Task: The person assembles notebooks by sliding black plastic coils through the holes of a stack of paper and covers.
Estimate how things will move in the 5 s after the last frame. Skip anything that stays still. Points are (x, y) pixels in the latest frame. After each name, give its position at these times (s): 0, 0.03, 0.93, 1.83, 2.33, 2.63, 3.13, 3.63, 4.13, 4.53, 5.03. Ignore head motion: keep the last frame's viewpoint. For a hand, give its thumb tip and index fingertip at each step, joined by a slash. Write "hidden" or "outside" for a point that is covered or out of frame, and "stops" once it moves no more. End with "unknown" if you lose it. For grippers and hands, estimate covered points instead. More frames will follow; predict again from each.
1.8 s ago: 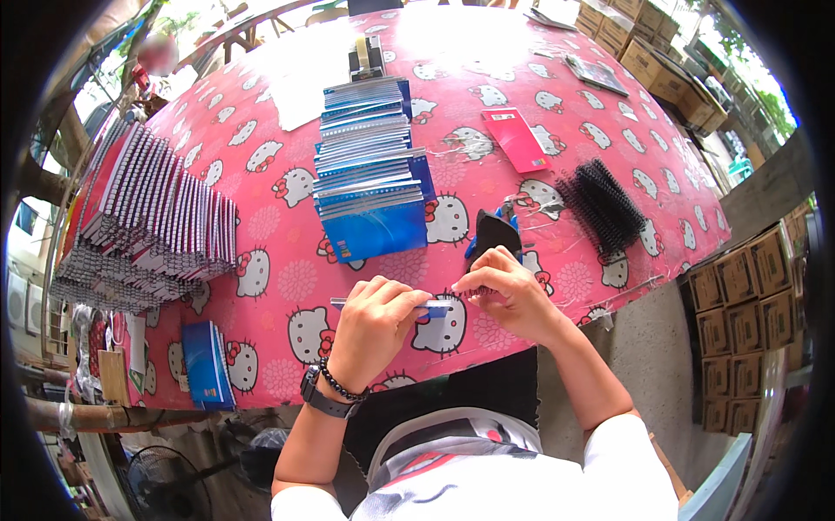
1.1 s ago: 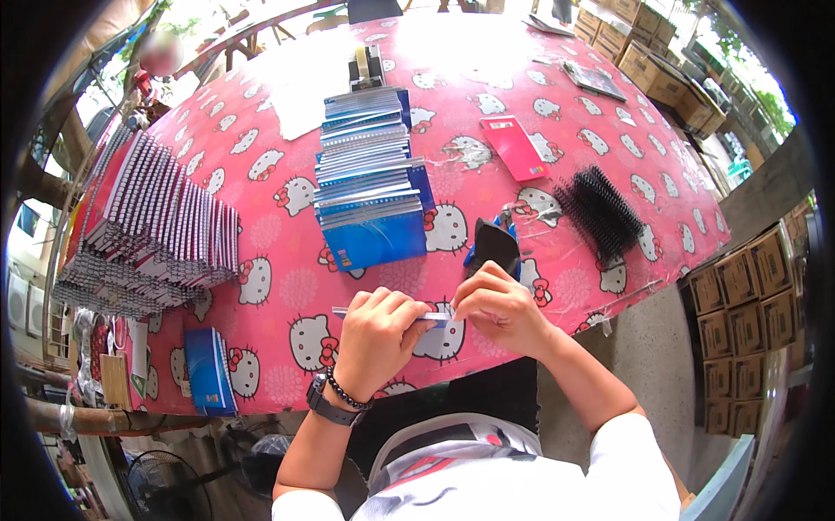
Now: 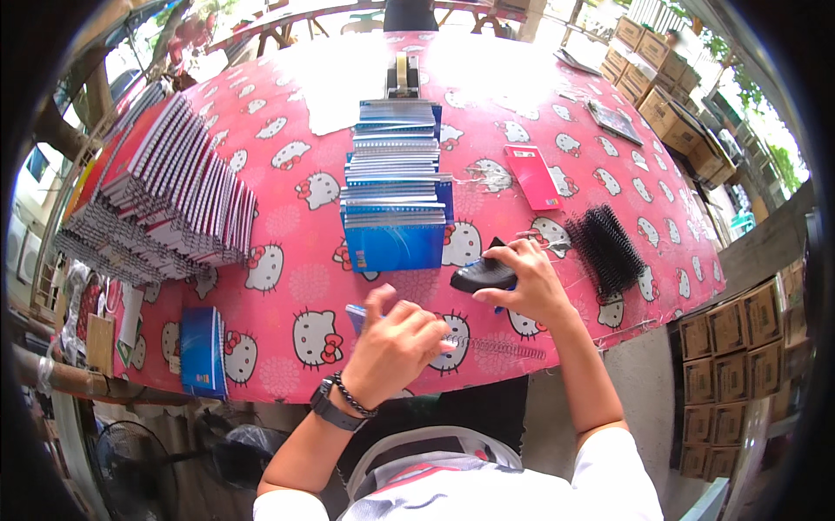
black rubber pad: (484, 274) (480, 274) (447, 313) (420, 299) (434, 298) (442, 297) stops
small blue notebook: (397, 331) (393, 331) (380, 340) (385, 343) (404, 343) (422, 343) (294, 401) (183, 356) (196, 352) stops
small blue notebook: (395, 246) (395, 246) (395, 246) (395, 246) (395, 246) (395, 246) (395, 246) (395, 246) (396, 242) (369, 285) (368, 321)
black plastic coil: (496, 348) (491, 347) (436, 349) (421, 336) (415, 311) (426, 324) (368, 335) (215, 352) stops
left hand: (442, 345)/(437, 329) (439, 342)/(432, 326) (413, 343)/(375, 295) (414, 334)/(378, 306) (402, 318)/(401, 303) (400, 330)/(400, 314) (345, 337)/(338, 325) (195, 296)/(195, 291) (392, 238)/(396, 217) (354, 283)/(366, 271) (374, 327)/(378, 317)
right hand: (476, 302)/(487, 256) (475, 301)/(486, 257) (455, 325)/(449, 301) (423, 311)/(428, 280) (413, 327)/(414, 293) (405, 333)/(417, 313) (384, 360)/(384, 292) (475, 308)/(476, 286) (576, 242)/(590, 229) (564, 254)/(573, 242) (578, 248)/(578, 238)

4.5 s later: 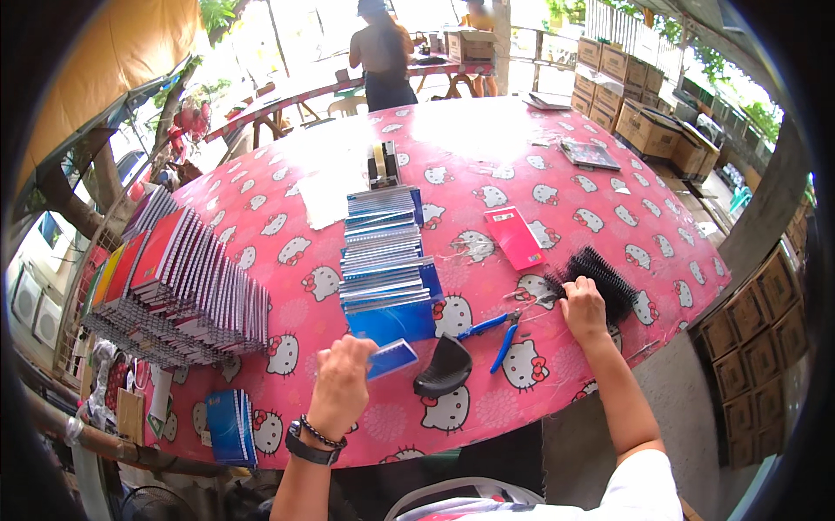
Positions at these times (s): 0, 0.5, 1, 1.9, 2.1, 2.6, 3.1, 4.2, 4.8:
black rubber pad: (445, 369) (445, 369) (445, 369) (445, 369) (445, 369) (445, 369) (436, 353) (412, 383) (424, 420)
small blue notebook: (377, 362) (379, 392) (388, 414) (374, 419) (375, 419) (372, 422) (375, 427) stops
black plastic coil: (574, 289) (576, 287) (460, 378) (454, 402) (455, 405) (449, 414) (455, 427) (449, 437) (444, 438)
left hand: (364, 361)/(373, 350) (385, 397)/(388, 388) (400, 420)/(394, 409) (404, 423)/(399, 412) (405, 423)/(400, 413) (399, 428)/(397, 417) (409, 432)/(408, 423) (393, 436)/(387, 423) (403, 439)/(383, 406)
right hand: (561, 302)/(567, 289) (573, 293)/(571, 284) (476, 388)/(455, 376) (449, 410)/(436, 399) (450, 412)/(437, 404) (451, 423)/(427, 409) (433, 400)/(417, 367) (419, 410)/(404, 368) (430, 432)/(416, 417)

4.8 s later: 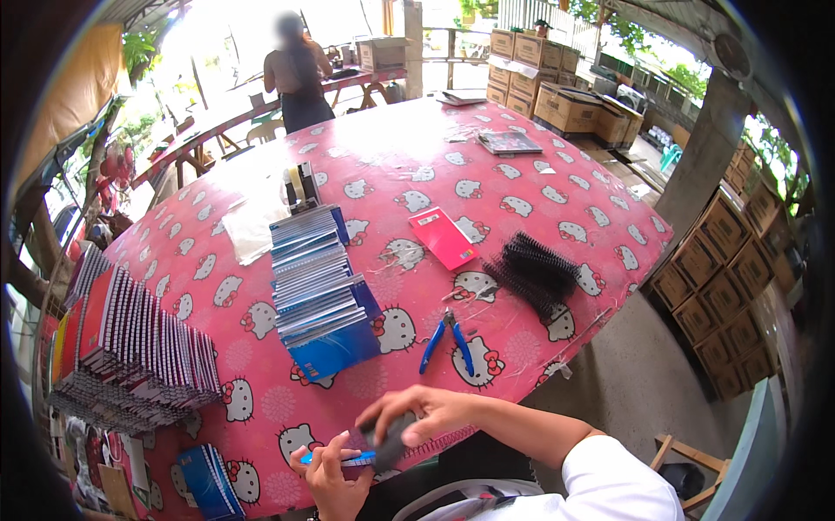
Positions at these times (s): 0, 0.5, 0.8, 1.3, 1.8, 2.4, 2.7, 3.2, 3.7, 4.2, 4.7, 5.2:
black rubber pad: (389, 439) (373, 456) (361, 431) (339, 434) (350, 410) stops
small blue notebook: (339, 458) (334, 457) (334, 456) (343, 449) (357, 441) (362, 428) (358, 424) (359, 433) (345, 448) (323, 467) (285, 503) (212, 479)
black plastic coil: (415, 451) (400, 452) (376, 448) (361, 445) (364, 438) (360, 411) (368, 414) (363, 421) (341, 447) (317, 468) (275, 505) (222, 474)
left hand: (374, 460)/(345, 434) (366, 460)/(304, 426) (340, 452)/(267, 432) (329, 456)/(315, 446) (342, 445)/(326, 438) (350, 426)/(337, 419) (352, 431)/(341, 424) (352, 436)/(340, 427) (347, 448)/(333, 444) (325, 470)/(308, 468) (284, 499)/(265, 499) (211, 510)/(202, 512)
right hand: (397, 450)/(380, 437) (381, 462)/(362, 448) (366, 452)/(349, 437) (346, 441)/(342, 423) (356, 434)/(344, 401) (356, 424)/(343, 401) (357, 433)/(344, 412) (355, 435)/(356, 417) (352, 448)/(333, 443) (334, 472)/(306, 467) (300, 505)/(264, 495) (210, 445)/(210, 422)

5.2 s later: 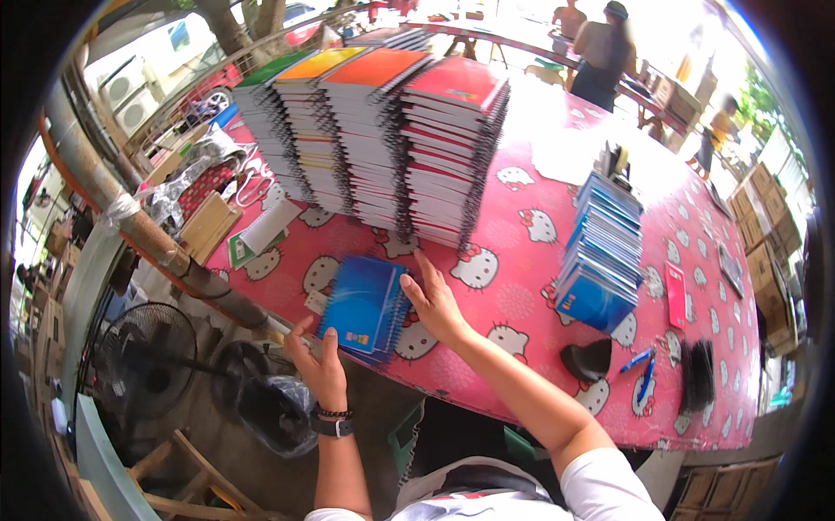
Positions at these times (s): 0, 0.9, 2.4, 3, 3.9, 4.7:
small blue notebook: (590, 305) (590, 305) (590, 305) (586, 302) (564, 378) (555, 377)
left hand: (327, 327)/(305, 319) (387, 314)/(384, 303) (571, 370)/(581, 359) (548, 374)/(553, 355) (554, 376)/(556, 352) (564, 382)/(574, 372)
right hand: (402, 277)/(412, 258) (423, 283)/(426, 248) (502, 414)/(495, 377) (603, 300)/(611, 285) (581, 369)/(589, 359) (700, 356)/(704, 350)

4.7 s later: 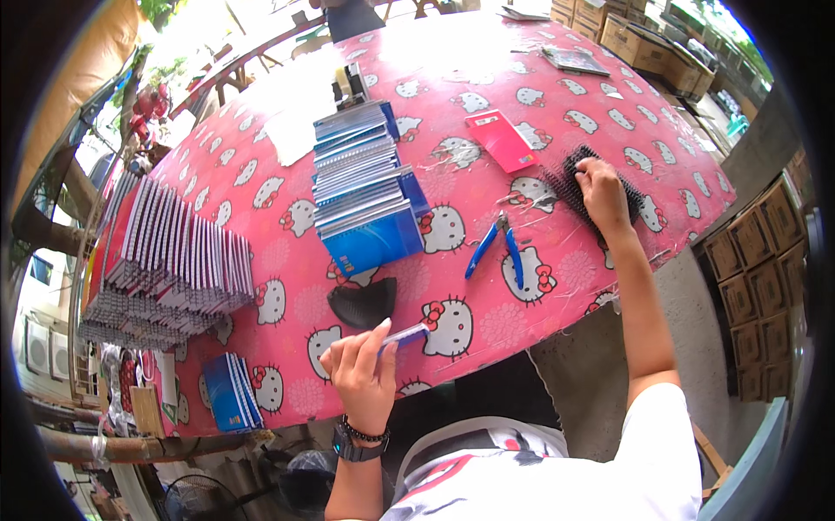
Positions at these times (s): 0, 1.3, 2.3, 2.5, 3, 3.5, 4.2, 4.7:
black rubber pad: (364, 303) (364, 303) (443, 315) (428, 303) (415, 325) (392, 350) (363, 333) (398, 284)
small blue notebook: (384, 344) (380, 353) (374, 348) (381, 352) (377, 354) (373, 359) (391, 354) (401, 348)
black plastic coil: (587, 182) (468, 338) (471, 345) (478, 344) (457, 345) (425, 357) (402, 352) (406, 345)
left hand: (394, 343)/(391, 330) (427, 358)/(419, 345) (414, 360)/(409, 351) (409, 356)/(395, 351) (405, 357)/(385, 351) (406, 360)/(359, 322) (386, 359)/(353, 349) (387, 354)/(360, 346)
right hand: (582, 171)/(583, 161) (427, 305)/(417, 282) (477, 337)/(430, 299) (477, 311)/(443, 294) (445, 330)/(427, 322) (424, 345)/(407, 335) (380, 330)/(379, 322) (409, 300)/(403, 261)

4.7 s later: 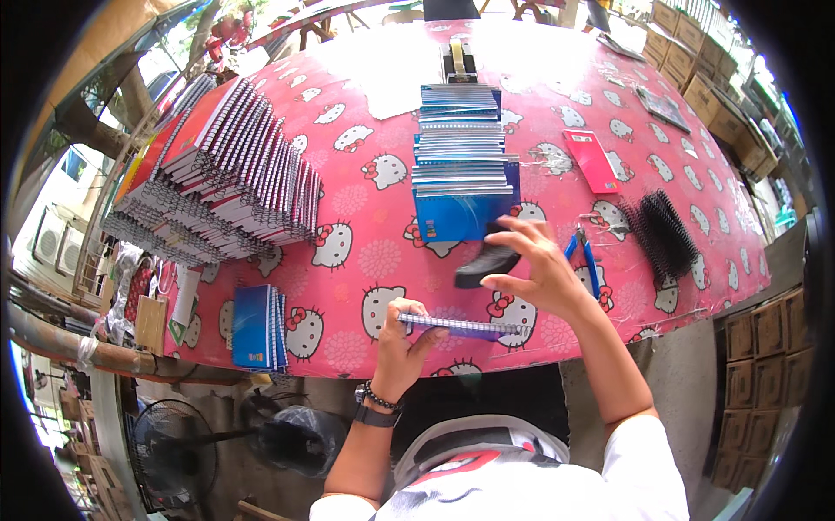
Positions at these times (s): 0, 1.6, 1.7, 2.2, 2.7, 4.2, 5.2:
small blue notebook: (451, 327) (427, 350) (411, 339) (354, 366) (249, 339) (252, 318) (252, 318)
small blue notebook: (463, 218) (463, 218) (463, 218) (463, 218) (457, 218) (454, 274) (458, 307)
black plastic coil: (465, 324) (429, 331) (428, 331) (353, 355) (264, 339) (273, 318) (273, 318)
left hand: (442, 328)/(418, 314) (446, 327)/(436, 319) (436, 326)/(422, 317) (387, 345)/(375, 339) (256, 285)/(252, 284) (458, 276)/(479, 257) (487, 315)/(484, 304)
right hand: (485, 281)/(489, 242) (443, 332)/(451, 310) (430, 332)/(436, 313) (382, 351)/(368, 329) (485, 221)/(483, 203) (528, 267)/(508, 226) (525, 316)/(519, 302)

